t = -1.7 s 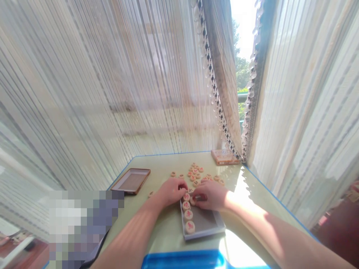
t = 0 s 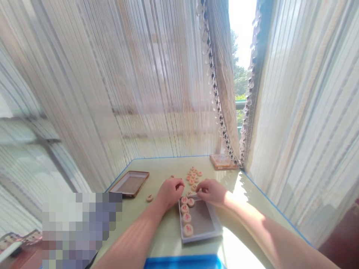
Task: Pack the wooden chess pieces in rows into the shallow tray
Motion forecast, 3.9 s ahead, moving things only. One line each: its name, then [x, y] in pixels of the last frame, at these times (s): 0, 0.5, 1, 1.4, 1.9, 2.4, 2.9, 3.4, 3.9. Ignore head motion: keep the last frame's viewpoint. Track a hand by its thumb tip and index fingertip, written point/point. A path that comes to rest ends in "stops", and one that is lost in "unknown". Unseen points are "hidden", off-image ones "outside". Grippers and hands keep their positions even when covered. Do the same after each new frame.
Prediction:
round wooden chess piece with red character: hidden hidden hidden hidden [208, 185] [198, 183] [195, 182] stops
left hand: [180, 187]/[184, 189] [187, 187]/[191, 187] [189, 186]/[193, 186] [187, 182]/[191, 187] [190, 184]/[192, 191] [196, 187]/[195, 185] [194, 187]/[195, 180] [195, 188]/[194, 182] [196, 188]/[195, 183]
right hand: [201, 191]/[197, 191] [210, 181]/[206, 179] [207, 183]/[204, 181] [205, 184]/[207, 184] [206, 184]/[205, 183] [197, 185]/[197, 180] [196, 185]/[196, 179] [196, 188]/[195, 181] [196, 185]/[196, 182]

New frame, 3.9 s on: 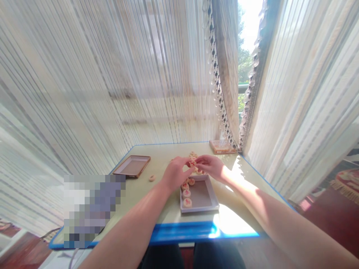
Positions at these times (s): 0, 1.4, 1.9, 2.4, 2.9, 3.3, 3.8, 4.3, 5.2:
round wooden chess piece with red character: [192, 164] [192, 165] [194, 165] [193, 177] [191, 180] stops
left hand: [194, 169]/[193, 165] [193, 170]/[194, 164] [193, 170]/[194, 164] [185, 169]/[191, 166] stops
right hand: [194, 166]/[194, 164] [194, 168]/[193, 164] [196, 169]/[194, 163] [195, 180]/[194, 175] [192, 184]/[192, 179] stops

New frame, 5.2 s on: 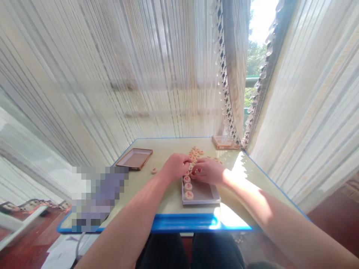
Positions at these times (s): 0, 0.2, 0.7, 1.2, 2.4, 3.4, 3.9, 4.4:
right hand: [193, 176]/[193, 175] [193, 175]/[193, 174] [199, 160]/[195, 160] [198, 160]/[196, 165] [195, 164]/[191, 169] [195, 164]/[193, 159] stops

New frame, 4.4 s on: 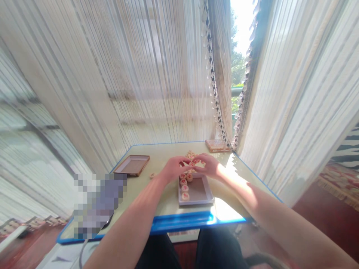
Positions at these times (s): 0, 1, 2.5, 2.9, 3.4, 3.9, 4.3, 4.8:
round wooden chess piece with red character: [191, 164] [192, 186] stops
left hand: [192, 168]/[192, 163] [184, 176]/[185, 174] [179, 174]/[184, 174] [178, 174]/[183, 174] [177, 172]/[181, 174] [177, 171]/[180, 171] [178, 160]/[182, 158] [186, 158]/[191, 160]
right hand: [194, 167]/[193, 163] [193, 188]/[194, 185] [192, 186]/[195, 184] [195, 181]/[197, 183] [199, 180]/[198, 183] [198, 182]/[196, 181] [195, 167]/[191, 163] [193, 159]/[190, 158]

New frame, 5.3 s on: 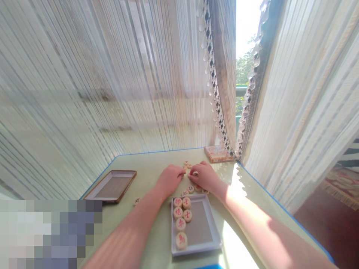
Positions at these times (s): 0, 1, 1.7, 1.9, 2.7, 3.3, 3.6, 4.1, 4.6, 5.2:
round wooden chess piece with red character: [188, 173] [191, 168] [196, 201] [192, 205] [191, 205] [188, 216] [189, 218] [190, 217] stops
left hand: [181, 175]/[187, 176] [190, 171]/[191, 169] [196, 208]/[195, 201] [195, 215]/[192, 207] [194, 213]/[189, 206] [181, 212]/[189, 216] [180, 215]/[189, 220] [181, 214]/[190, 218] [178, 208]/[188, 210] [178, 177]/[181, 175]
right hand: [190, 176]/[191, 176] [193, 170]/[192, 167] [201, 210]/[196, 197] [197, 211]/[195, 200] [197, 216]/[193, 207] [190, 222]/[189, 221] [189, 221]/[189, 220] [190, 218]/[190, 218] [196, 213]/[191, 212] [188, 180]/[181, 179]

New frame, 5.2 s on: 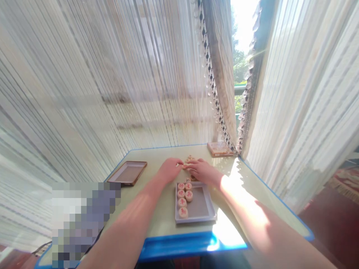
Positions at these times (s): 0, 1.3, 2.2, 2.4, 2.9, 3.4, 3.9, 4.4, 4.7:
round wooden chess piece with red character: hidden [188, 165] [195, 205] [194, 206] [194, 207] [194, 208] stops
left hand: [181, 166]/[184, 165] [189, 168]/[189, 165] [182, 188]/[184, 189] [181, 192]/[183, 188] [194, 214]/[184, 181] [180, 197]/[184, 189] [178, 196]/[183, 192] [180, 196]/[185, 195] [180, 195]/[184, 195]
right hand: [190, 168]/[183, 168] [191, 170]/[188, 167] [197, 207]/[196, 205] [196, 210]/[196, 207] [199, 209]/[199, 209] [195, 210]/[197, 207] [200, 207]/[199, 211] [198, 211]/[194, 212] [196, 210]/[193, 209]

